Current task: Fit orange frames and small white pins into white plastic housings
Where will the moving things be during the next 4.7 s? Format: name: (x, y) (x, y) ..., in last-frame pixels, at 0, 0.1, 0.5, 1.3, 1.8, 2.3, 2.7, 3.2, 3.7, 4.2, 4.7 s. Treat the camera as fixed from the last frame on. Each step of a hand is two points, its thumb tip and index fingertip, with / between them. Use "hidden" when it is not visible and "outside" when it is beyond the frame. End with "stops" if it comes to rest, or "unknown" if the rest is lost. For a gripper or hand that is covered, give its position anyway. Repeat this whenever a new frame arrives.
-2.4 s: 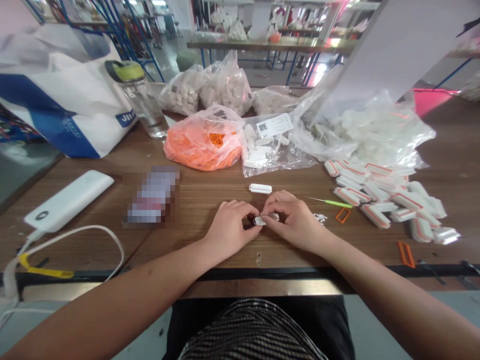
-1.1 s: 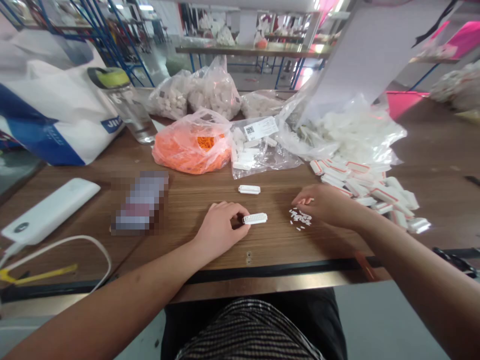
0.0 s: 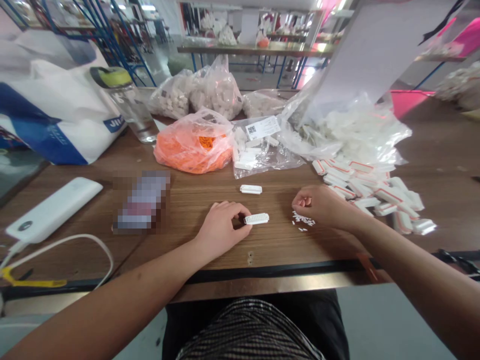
right hand: (297, 207)/(297, 212) (285, 207)/(286, 212) (252, 219)/(255, 224) (254, 218)/(251, 222) (288, 203)/(285, 209) (310, 204)/(311, 213) (269, 212)/(269, 217) (253, 217)/(256, 223) (273, 213)/(269, 218) (303, 208)/(303, 216) (306, 207)/(304, 214)

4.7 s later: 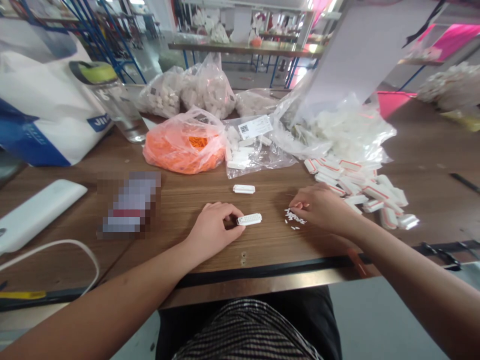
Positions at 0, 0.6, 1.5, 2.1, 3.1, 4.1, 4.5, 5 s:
right hand: (298, 206)/(297, 213) (298, 207)/(298, 214) (297, 210)/(300, 217) (251, 216)/(252, 222) (256, 217)/(254, 224) (300, 205)/(304, 211) (299, 205)/(301, 209) (250, 217)/(252, 222)

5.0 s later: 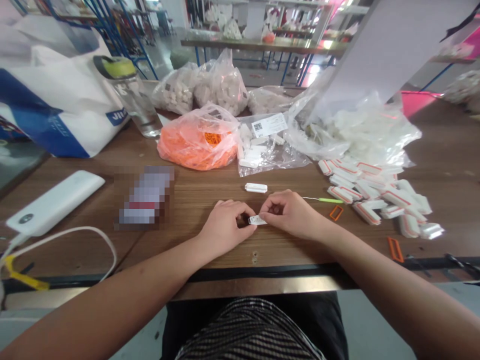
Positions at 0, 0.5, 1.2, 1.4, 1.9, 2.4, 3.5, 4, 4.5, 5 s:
right hand: (263, 216)/(264, 221) (263, 216)/(264, 221) (299, 206)/(293, 211) (330, 209)/(330, 217) (328, 215)/(327, 223) (322, 213)/(323, 219) (260, 221)/(265, 229) (264, 221)/(265, 227) unknown

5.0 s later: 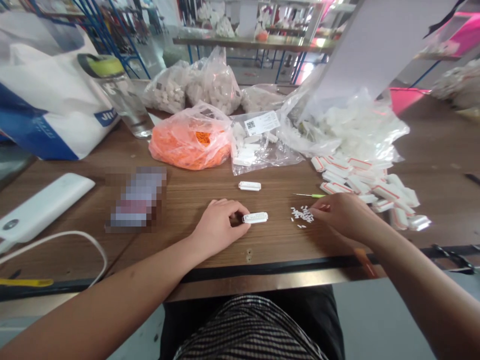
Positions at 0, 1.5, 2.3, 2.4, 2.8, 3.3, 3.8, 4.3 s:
green-handled pick tool: (316, 195) (316, 195) (316, 195) (316, 195) (312, 185) (317, 188) stops
right hand: (314, 209)/(315, 217) (256, 217)/(257, 225) (308, 206)/(309, 212) (308, 206)/(309, 211) (306, 204)/(307, 208) (263, 213)/(262, 219) (261, 214)/(261, 220) (271, 211)/(266, 215)

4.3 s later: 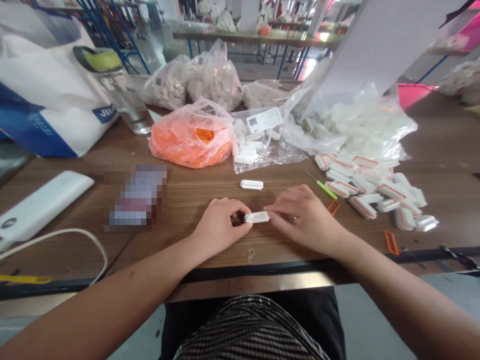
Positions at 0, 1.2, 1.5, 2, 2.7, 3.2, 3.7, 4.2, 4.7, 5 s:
right hand: (274, 210)/(269, 215) (277, 210)/(277, 216) (260, 214)/(260, 220) (262, 214)/(261, 220) (264, 214)/(264, 220) (264, 213)/(260, 220) (278, 214)/(275, 219) (309, 205)/(310, 210) (310, 199)/(309, 202) (310, 199)/(313, 205)

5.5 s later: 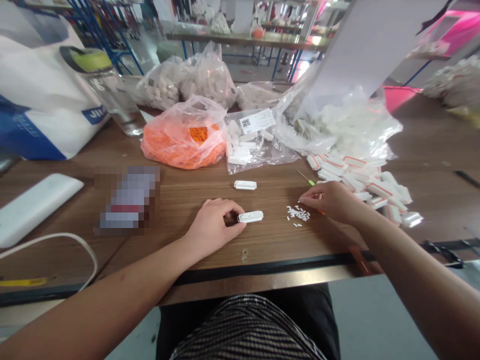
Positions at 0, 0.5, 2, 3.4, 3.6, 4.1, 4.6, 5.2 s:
right hand: (302, 199)/(303, 205) (293, 201)/(295, 205) (294, 204)/(295, 210) (259, 211)/(261, 217) (259, 211)/(260, 218) (275, 210)/(273, 216) (299, 205)/(302, 211) (298, 205)/(300, 210)

